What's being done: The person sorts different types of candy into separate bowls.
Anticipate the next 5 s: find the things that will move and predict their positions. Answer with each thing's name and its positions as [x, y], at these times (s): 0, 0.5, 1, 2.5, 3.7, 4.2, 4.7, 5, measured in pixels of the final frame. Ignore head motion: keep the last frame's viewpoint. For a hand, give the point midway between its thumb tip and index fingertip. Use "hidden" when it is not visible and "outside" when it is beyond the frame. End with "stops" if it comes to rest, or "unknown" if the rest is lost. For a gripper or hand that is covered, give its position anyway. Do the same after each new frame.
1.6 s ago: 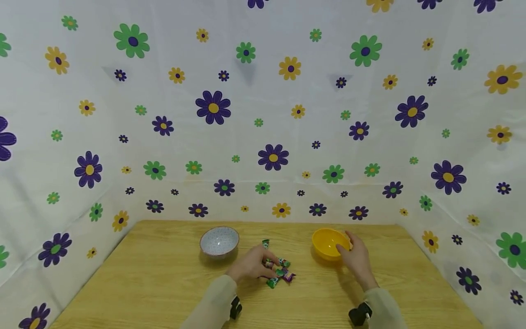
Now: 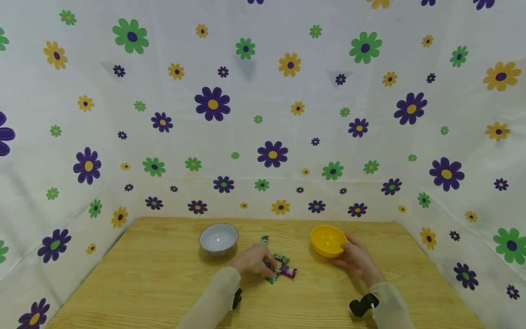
green wrapped candy: [274, 276] [272, 276] [275, 267] [317, 238] [326, 247] stops
left hand: [267, 267] [266, 266] [268, 257] [304, 230] [263, 231] [257, 232] [258, 239] [257, 239]

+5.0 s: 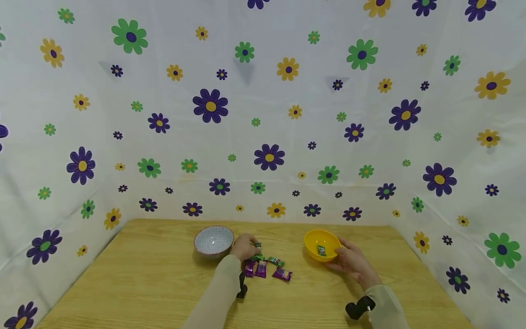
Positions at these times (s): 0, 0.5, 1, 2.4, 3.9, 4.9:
green wrapped candy: [257, 246] [257, 245] [260, 241] [308, 243] [316, 250] [316, 250]
left hand: [253, 241] [253, 241] [257, 238] [298, 234] [295, 235] [268, 239]

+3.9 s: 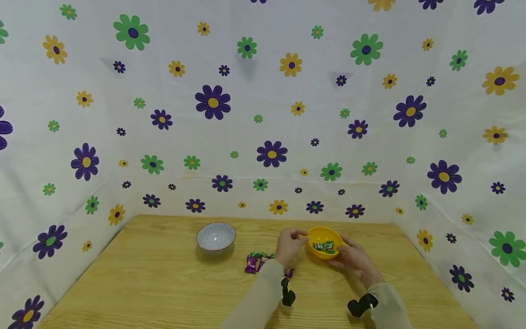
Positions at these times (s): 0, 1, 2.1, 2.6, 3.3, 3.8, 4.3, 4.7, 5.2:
green wrapped candy: [271, 256] [271, 256] [283, 259] [281, 258] [280, 257] [286, 251] [294, 245] [303, 241] [318, 240]
left hand: [297, 232] [270, 236] [272, 246] [271, 249] [269, 252] [275, 248] [282, 243] [292, 239] [304, 236]

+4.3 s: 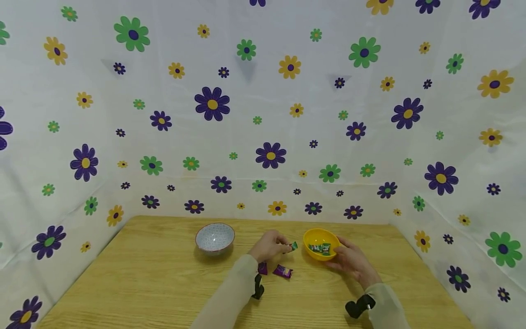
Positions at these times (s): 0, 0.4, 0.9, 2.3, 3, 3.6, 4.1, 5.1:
green wrapped candy: [293, 246] [302, 242] [317, 241] [321, 246] hidden hidden hidden hidden
left hand: [281, 244] [290, 240] [303, 237] [299, 235] [268, 232] [253, 243] [251, 247] [252, 248]

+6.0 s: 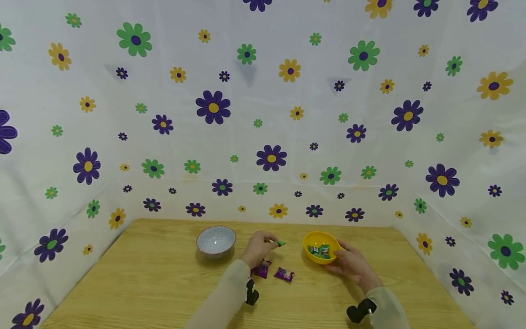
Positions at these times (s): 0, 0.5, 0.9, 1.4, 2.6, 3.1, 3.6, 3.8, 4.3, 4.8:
green wrapped candy: [280, 243] [286, 241] [303, 245] [317, 245] [319, 250] hidden hidden hidden hidden hidden
left hand: [271, 239] [276, 236] [289, 239] [301, 239] [286, 236] [265, 234] [246, 231] [236, 227] [213, 226] [198, 228]

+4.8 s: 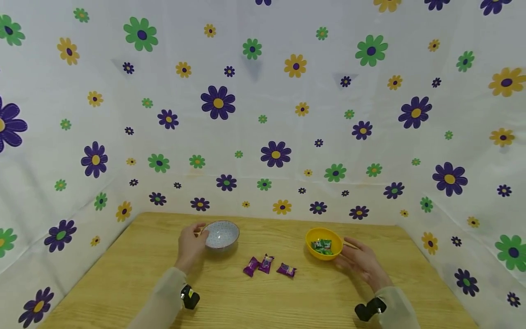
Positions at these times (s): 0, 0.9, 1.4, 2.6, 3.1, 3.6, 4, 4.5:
purple wrapped candy: [287, 271] [287, 271] [287, 271] [284, 273] [288, 277] [287, 274] [280, 261] [272, 249]
right hand: [331, 238] [316, 234] [289, 247] [273, 262] [276, 267] [278, 264] [273, 253] [265, 242]

